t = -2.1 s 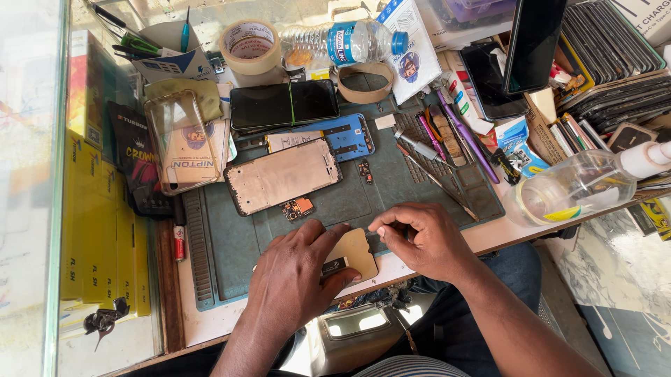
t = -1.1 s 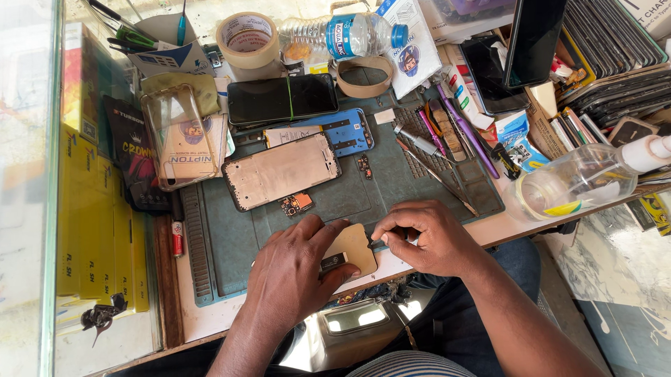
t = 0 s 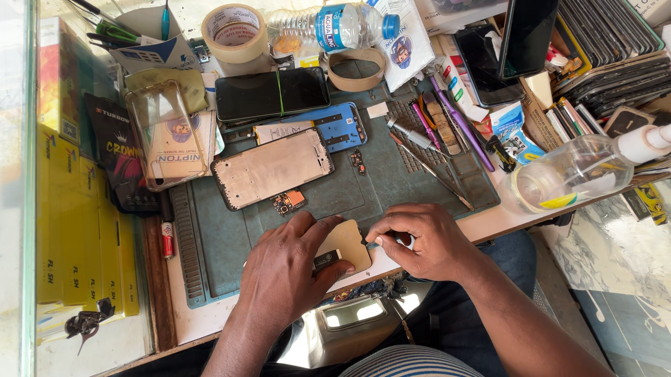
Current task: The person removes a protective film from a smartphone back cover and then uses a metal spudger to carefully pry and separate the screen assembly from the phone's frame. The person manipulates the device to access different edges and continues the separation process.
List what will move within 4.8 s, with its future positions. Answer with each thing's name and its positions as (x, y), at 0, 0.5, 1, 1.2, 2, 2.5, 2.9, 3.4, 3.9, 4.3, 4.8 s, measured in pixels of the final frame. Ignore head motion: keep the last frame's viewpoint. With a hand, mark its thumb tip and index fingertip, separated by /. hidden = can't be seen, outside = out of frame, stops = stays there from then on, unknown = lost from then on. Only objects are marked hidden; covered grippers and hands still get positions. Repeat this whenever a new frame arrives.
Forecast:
orange-backed phone screen panel: (338, 252) (338, 252) (338, 251) (338, 250) (336, 250) (335, 252) (329, 241) stops
thin metal spudger blade: (392, 242) (393, 243) (393, 243) (397, 246) (398, 249) (400, 248) (406, 229) (400, 249) (394, 251) stops
left hand: (350, 271)/(337, 216) (352, 272)/(337, 218) (350, 271)/(335, 217) (350, 269)/(336, 216) (348, 271)/(335, 217) (346, 271)/(331, 217) (342, 254)/(316, 201) (330, 283)/(317, 226) stops
right hand: (381, 239)/(373, 236) (382, 239)/(374, 240) (380, 241)/(374, 241) (381, 243)/(375, 243) (381, 249)/(376, 249) (386, 248)/(378, 249) (395, 231)/(385, 218) (396, 247)/(386, 239) (394, 248)/(383, 243) stops

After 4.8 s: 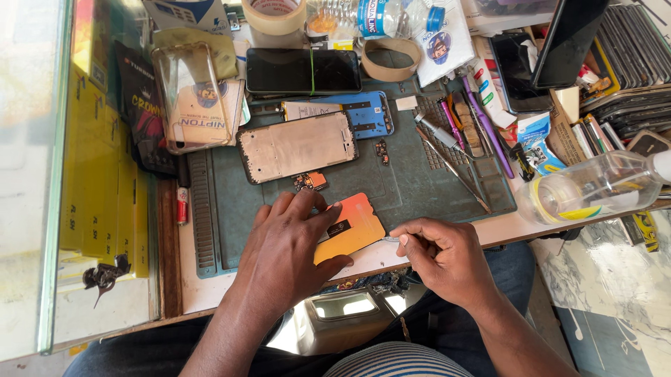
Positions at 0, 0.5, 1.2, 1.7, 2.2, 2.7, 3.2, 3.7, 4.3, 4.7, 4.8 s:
thin metal spudger blade: (406, 241) (403, 243) (402, 244) (406, 245) (397, 248) (400, 246) (396, 248) (396, 247) (386, 251) (391, 249) (383, 250)
right hand: (405, 240)/(396, 234) (402, 243)/(392, 237) (399, 244)/(391, 237) (402, 244)/(393, 241) (398, 247)/(388, 241) (398, 244)/(390, 239) (393, 245)/(384, 240) (391, 246)/(382, 241) (383, 248)/(375, 243) stops

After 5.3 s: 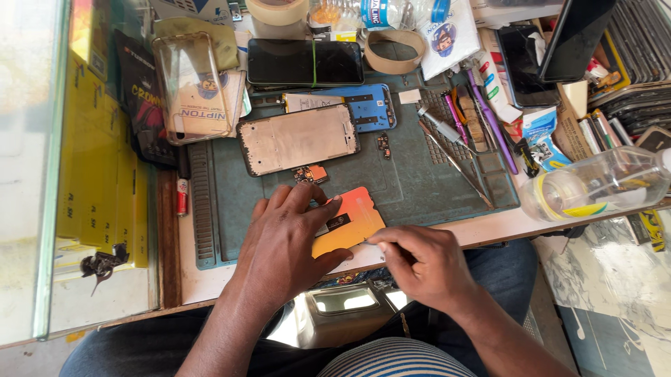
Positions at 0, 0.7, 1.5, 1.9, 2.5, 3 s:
thin metal spudger blade: (387, 246) (384, 247) (378, 246) (370, 245) (374, 246) (377, 245)

